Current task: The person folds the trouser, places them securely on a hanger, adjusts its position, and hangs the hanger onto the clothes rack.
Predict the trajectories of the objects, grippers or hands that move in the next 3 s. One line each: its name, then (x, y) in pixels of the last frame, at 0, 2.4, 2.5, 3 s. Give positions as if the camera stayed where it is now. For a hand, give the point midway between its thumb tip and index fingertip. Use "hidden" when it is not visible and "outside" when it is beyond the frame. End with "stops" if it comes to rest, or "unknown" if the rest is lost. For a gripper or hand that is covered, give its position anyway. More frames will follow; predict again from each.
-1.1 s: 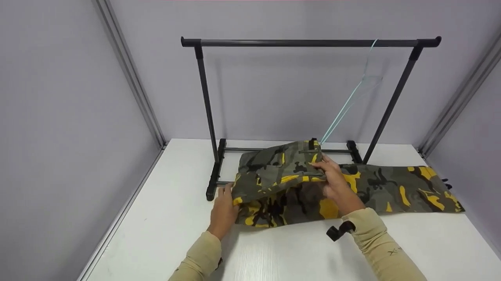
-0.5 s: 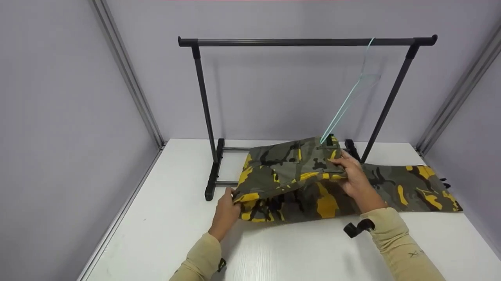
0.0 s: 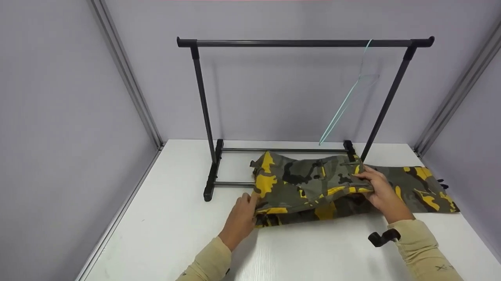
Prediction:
yellow and green camouflage trousers: (329, 189) (341, 190) (342, 189) (337, 178)
left hand: (255, 206) (273, 176) (274, 170) (268, 150)
right hand: (359, 169) (382, 184) (383, 182) (383, 174)

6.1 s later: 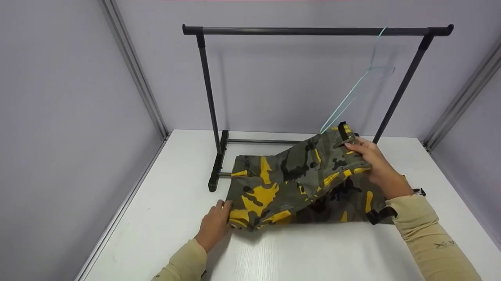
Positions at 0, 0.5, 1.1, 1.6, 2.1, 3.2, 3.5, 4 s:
yellow and green camouflage trousers: (304, 183) (312, 185) (316, 194) (305, 192) (291, 194) stops
left hand: (230, 212) (232, 205) (240, 205) (226, 188) (205, 199) (210, 211) stops
right hand: (345, 140) (365, 149) (372, 174) (352, 182) (336, 183) (358, 177) (357, 190) (363, 177)

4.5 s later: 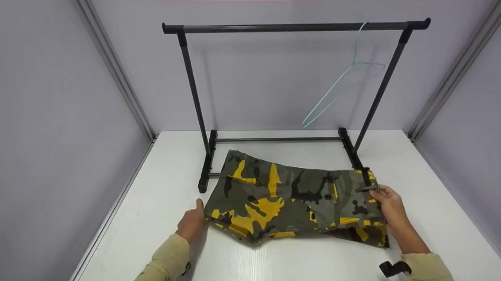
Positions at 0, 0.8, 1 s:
left hand: (200, 210) (210, 190) (220, 185)
right hand: (370, 187) (369, 200) (365, 196)

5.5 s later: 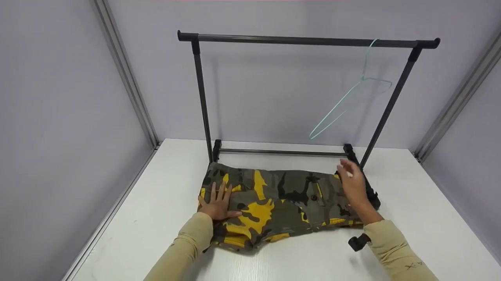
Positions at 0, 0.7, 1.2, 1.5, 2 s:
right hand: (339, 162) (343, 102) (326, 110) (320, 110) (333, 115)

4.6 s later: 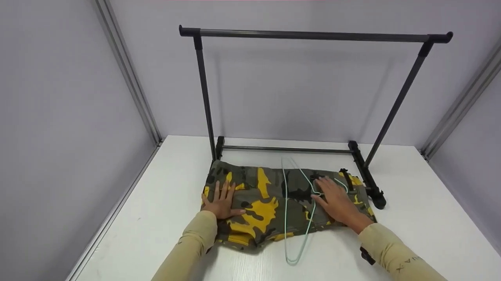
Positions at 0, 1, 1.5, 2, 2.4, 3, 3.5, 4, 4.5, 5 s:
yellow and green camouflage trousers: (284, 203) (284, 203) (284, 203) (282, 203) (283, 203) (298, 202) (309, 201) stops
light teal wire hanger: (300, 200) (306, 198) (306, 198) (306, 198) (306, 198) (306, 198) (306, 198) (306, 198) (306, 198) (314, 201)

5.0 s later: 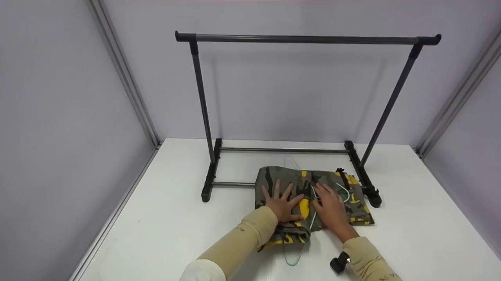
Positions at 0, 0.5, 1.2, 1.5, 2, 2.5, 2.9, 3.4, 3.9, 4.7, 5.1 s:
yellow and green camouflage trousers: (308, 205) (307, 204) (304, 206) (305, 204) (304, 205) (305, 212) (304, 207) (304, 205) (305, 202) (303, 190) (320, 179)
light teal wire hanger: (308, 202) (304, 203) (305, 201) (309, 203) (308, 204) (301, 208) (296, 204) (293, 201) (290, 200) (273, 198) (275, 201)
left hand: (302, 206) (302, 206) (299, 207) (296, 213) (300, 218) (304, 210) (297, 201) (287, 184) (286, 182) (271, 174) (275, 178)
right hand: (312, 193) (317, 196) (305, 187) (311, 187) (305, 187) (296, 182) (301, 189) (308, 204) (302, 199) (298, 155) (320, 139)

